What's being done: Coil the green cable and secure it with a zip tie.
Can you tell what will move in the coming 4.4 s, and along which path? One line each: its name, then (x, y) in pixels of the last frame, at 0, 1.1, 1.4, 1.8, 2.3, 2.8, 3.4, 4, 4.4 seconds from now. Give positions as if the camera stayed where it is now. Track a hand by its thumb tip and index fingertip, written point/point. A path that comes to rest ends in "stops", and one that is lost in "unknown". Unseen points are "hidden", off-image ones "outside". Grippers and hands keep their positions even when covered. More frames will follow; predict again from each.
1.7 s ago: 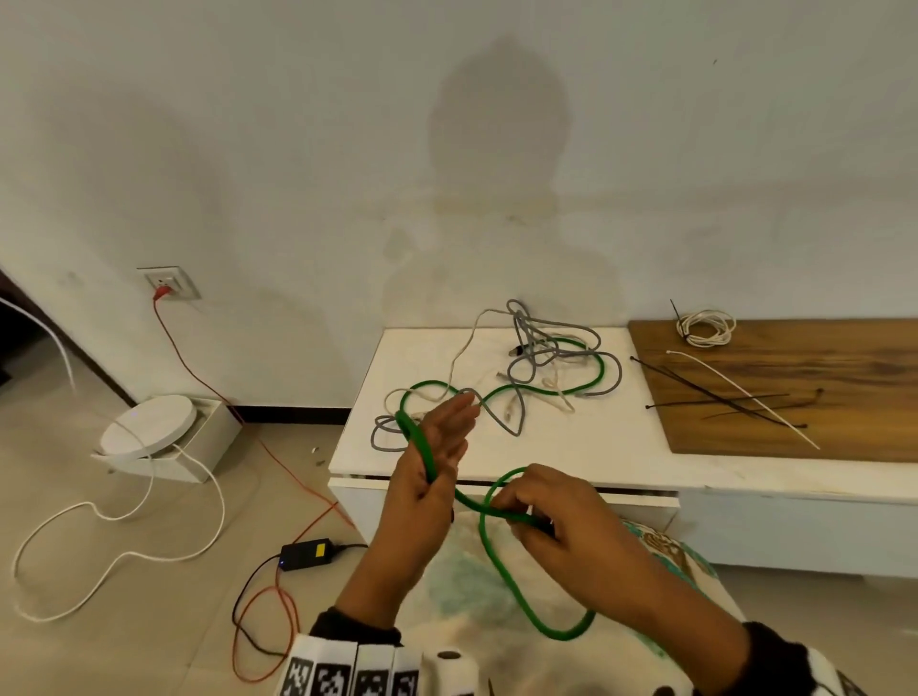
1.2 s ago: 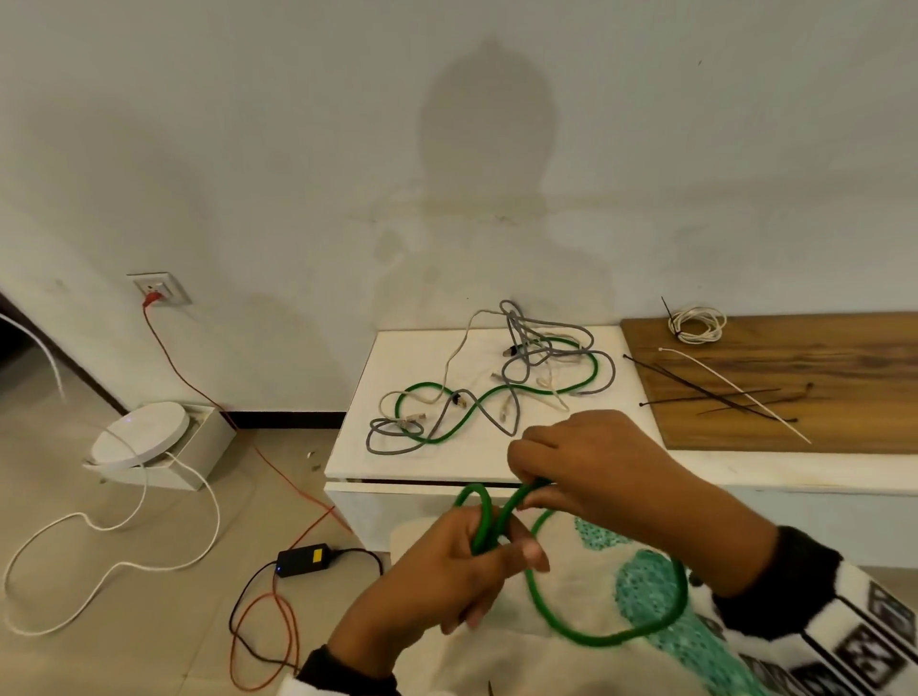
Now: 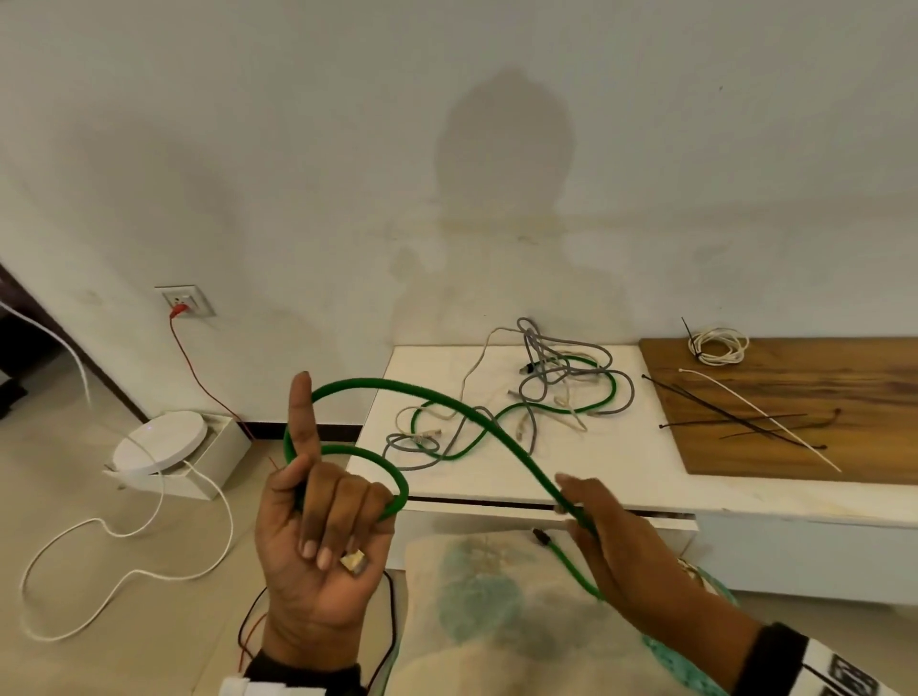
thick green cable: (423, 431) (439, 482) (454, 484) (508, 497) (492, 466) (398, 465) (481, 496) (483, 508) (470, 505)
left hand: (332, 450)/(347, 375) (459, 449)/(464, 394) (509, 466)/(541, 426) (555, 511)/(578, 483) (506, 477)/(558, 460) (442, 453)/(414, 371) (533, 501)/(547, 490) (465, 464)/(509, 506) (448, 464)/(477, 498)
right hand: (556, 516)/(539, 473) (612, 569)/(553, 537) (578, 564)/(528, 551) (581, 512)/(555, 507) (539, 445)/(515, 480) (483, 563)/(462, 532) (534, 561)/(528, 521) (539, 460)/(493, 507) (503, 474)/(454, 484)

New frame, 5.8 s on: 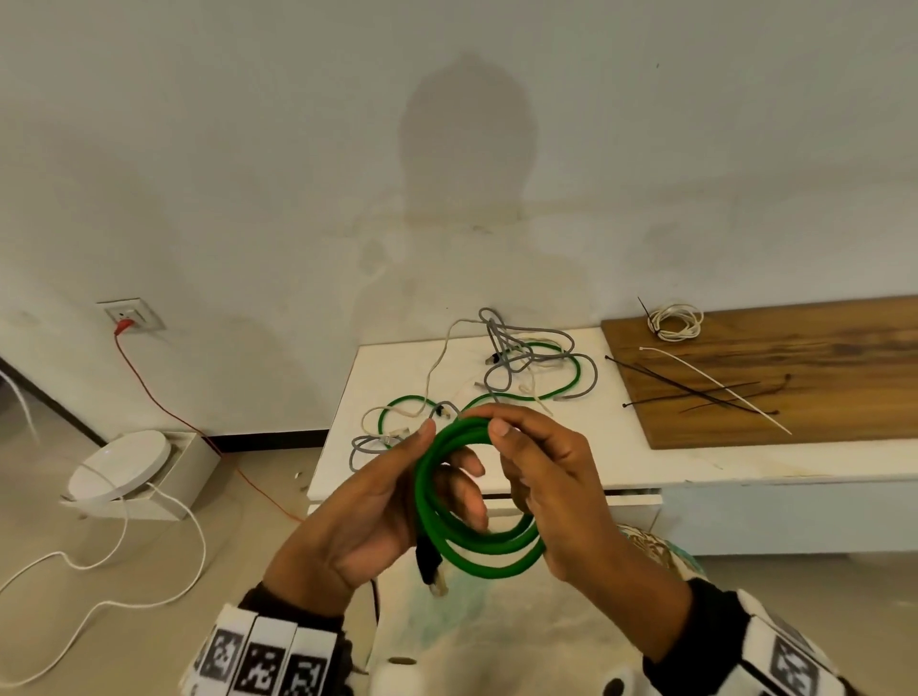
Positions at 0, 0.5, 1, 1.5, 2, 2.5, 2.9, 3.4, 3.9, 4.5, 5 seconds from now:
thick green cable: (476, 499) (482, 476) (478, 466) (492, 467) (491, 452) (481, 453) (483, 457) (498, 460) (489, 480) (501, 472) (509, 464)
left hand: (439, 426)/(482, 472) (451, 407)/(491, 451) (448, 394)/(443, 445) (470, 400)/(466, 438) (436, 383)/(500, 405) (424, 411)/(483, 438) (437, 422)/(480, 441) (470, 425)/(485, 483) (444, 405)/(467, 451) (433, 381)/(467, 453) (449, 405)/(494, 443)
right hand: (496, 424)/(471, 417) (516, 412)/(490, 412) (523, 417)/(514, 421) (504, 414)/(493, 414) (518, 366)/(488, 406) (522, 379)/(507, 375) (530, 399)/(507, 407) (504, 433)/(495, 354) (506, 416)/(500, 410) (497, 411)/(489, 388) (504, 407)/(505, 402)

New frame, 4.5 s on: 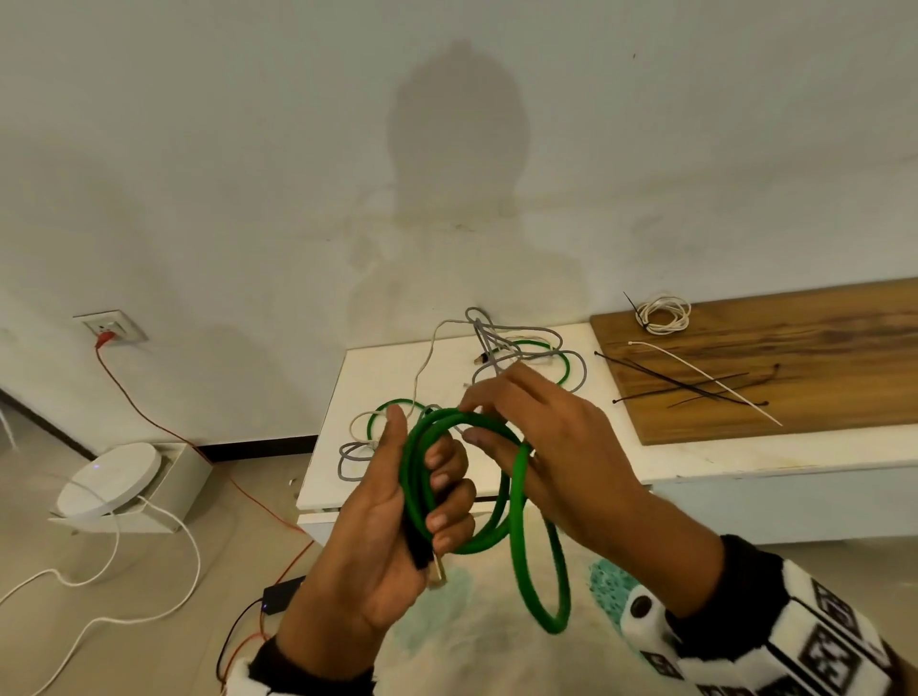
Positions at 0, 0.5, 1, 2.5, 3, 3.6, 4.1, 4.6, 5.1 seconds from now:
thick green cable: (470, 488) (480, 478) (480, 468) (367, 472) (378, 496) (408, 494) (453, 482) (476, 476) (510, 454)
left hand: (397, 395)/(435, 470) (416, 419)/(465, 456) (434, 418)/(471, 453) (304, 413)/(339, 450) (374, 460)/(407, 474) (353, 447)/(390, 467) (398, 451)/(426, 481) (430, 432)/(464, 470) (478, 407)/(490, 441)
right hand: (466, 423)/(457, 399) (472, 419)/(474, 413) (487, 388)/(498, 395) outside/(439, 670) (359, 483)/(340, 515) (469, 396)/(411, 428) (489, 403)/(483, 455) (512, 418)/(489, 418) (537, 422)/(515, 426)

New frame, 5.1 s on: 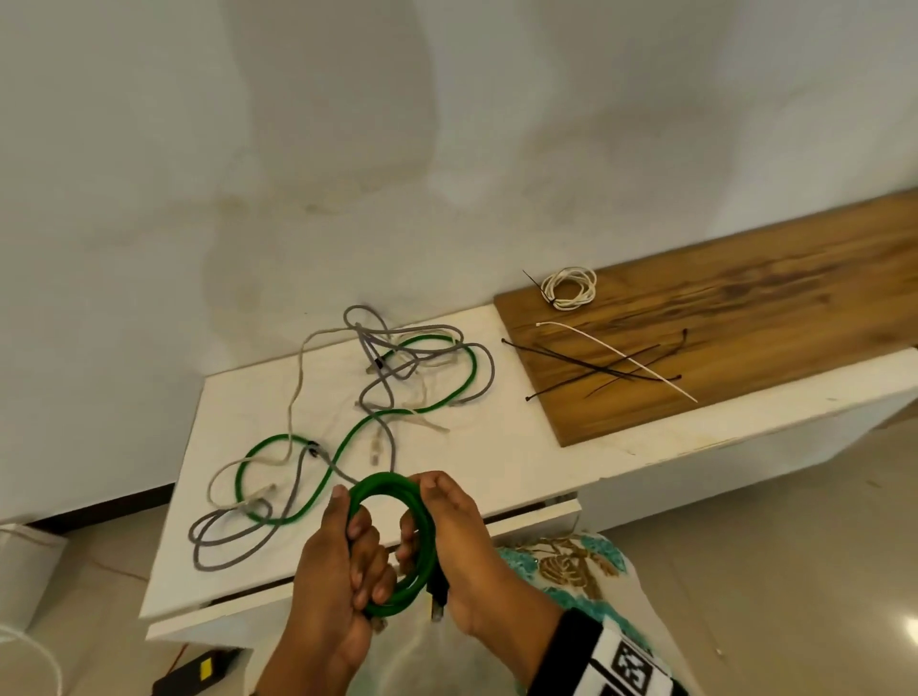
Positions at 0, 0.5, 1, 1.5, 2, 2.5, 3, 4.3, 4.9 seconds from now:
thick green cable: (390, 542) (423, 460) (408, 457) (392, 458) (373, 444) (355, 460) (302, 511) outside outside
black zip tie: (594, 372) (594, 372) (594, 372) (594, 372) (594, 372) (583, 365) (623, 262) outside outside
left hand: (337, 485)/(355, 539) (383, 428)/(409, 465) (363, 426)/(401, 436) (396, 414)/(397, 450) (377, 417)/(403, 416) (359, 426)/(386, 428) (297, 507)/(338, 489) outside outside
right hand: (425, 482)/(397, 493) (451, 428)/(426, 434) (439, 432)/(418, 432) (418, 439)/(421, 429) (501, 396)/(498, 384) (533, 339)/(532, 338) (645, 190)/(629, 190) outside outside

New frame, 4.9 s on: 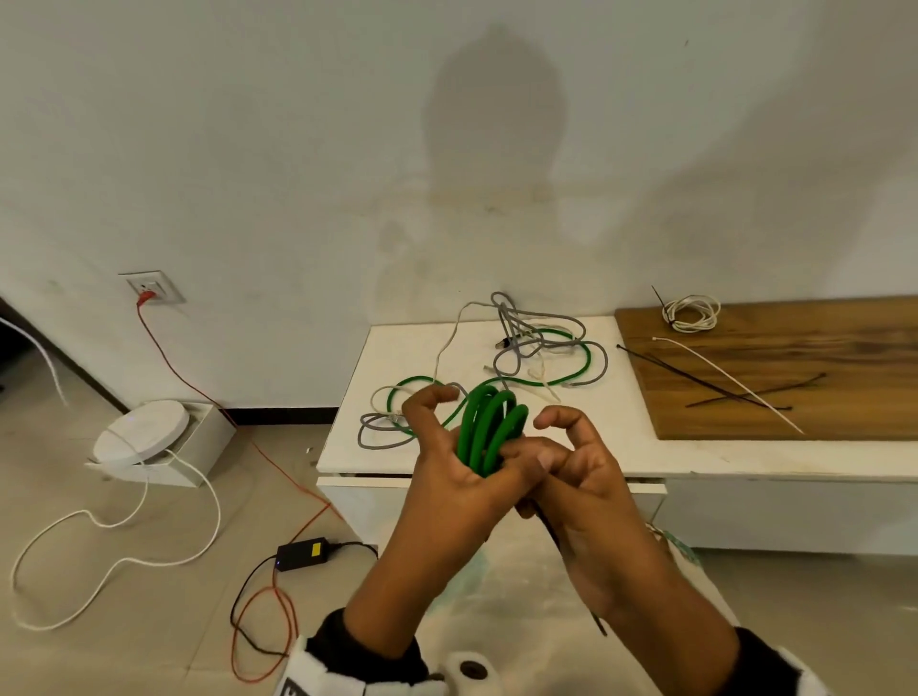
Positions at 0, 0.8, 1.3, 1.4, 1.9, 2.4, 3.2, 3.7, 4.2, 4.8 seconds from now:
thick green cable: (491, 431) (533, 481) (526, 484) (525, 486) (522, 475) (503, 471) (464, 451) (464, 449) (473, 452) (486, 447)
black zip tie: (554, 537) (580, 585) (581, 555) (583, 561) (566, 570) (549, 547) (520, 510) (490, 500) (527, 494) (524, 522)
left hand: (550, 453)/(479, 395) (575, 543)/(538, 431) (559, 506)/(525, 508) (562, 513)/(539, 498) (495, 444)/(525, 423) (465, 449)/(497, 448) (402, 433)/(419, 447) (402, 423)/(428, 448) (409, 423)/(433, 448) (428, 438)/(445, 434)
right hand: (500, 473)/(525, 421) (503, 447)/(520, 418) (535, 440)/(525, 413) (533, 442)/(524, 411) (505, 444)/(521, 403) (500, 471)/(526, 394) (482, 515)/(554, 406) (483, 521)/(511, 418) (535, 495)/(547, 405) (487, 465)/(469, 473)

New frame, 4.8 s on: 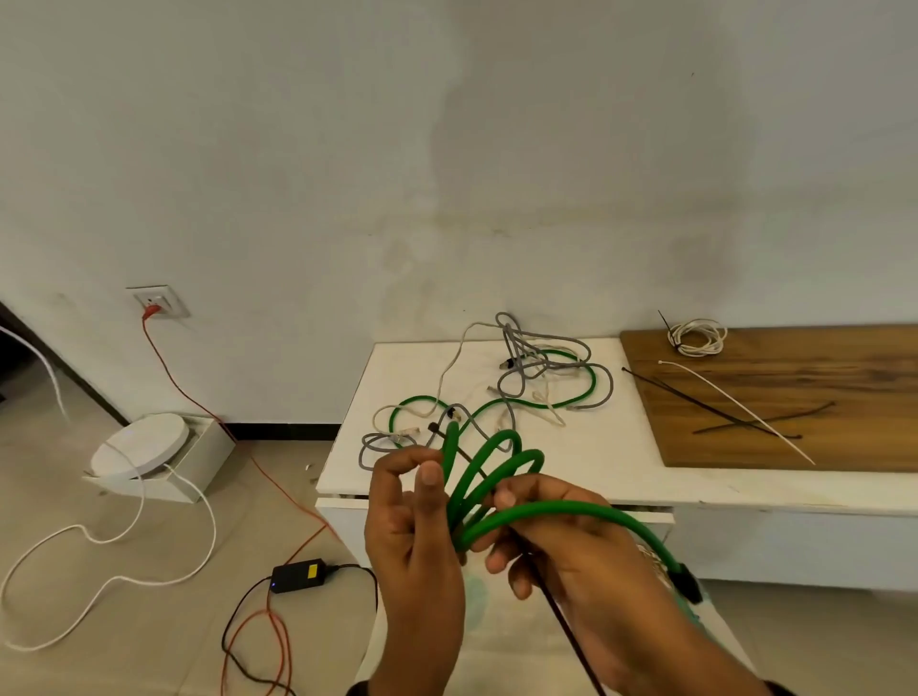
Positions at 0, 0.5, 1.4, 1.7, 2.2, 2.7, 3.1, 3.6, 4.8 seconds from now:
thick green cable: (495, 488) (504, 517) (509, 500) (512, 501) (511, 498) (505, 477) (487, 506) (486, 548) (513, 609)
black zip tie: (534, 567) (559, 564) (564, 559) (535, 563) (548, 564) (540, 563) (540, 521) (519, 515) (556, 591)
left hand: (436, 480)/(452, 471) (467, 517)/(480, 550) (541, 482)/(509, 482) (494, 472)/(510, 437) (513, 513)/(511, 447) (494, 450)/(507, 456) (459, 427)/(486, 424) (447, 439)/(495, 460) (493, 465)/(559, 508)
right hand: (494, 502)/(476, 512) (553, 516)/(449, 507) (519, 440)/(485, 468) (505, 458)/(502, 491) (510, 451)/(484, 473) (492, 441)/(478, 484) (518, 498)/(496, 484) (591, 425)/(544, 420) (489, 419)/(502, 399)

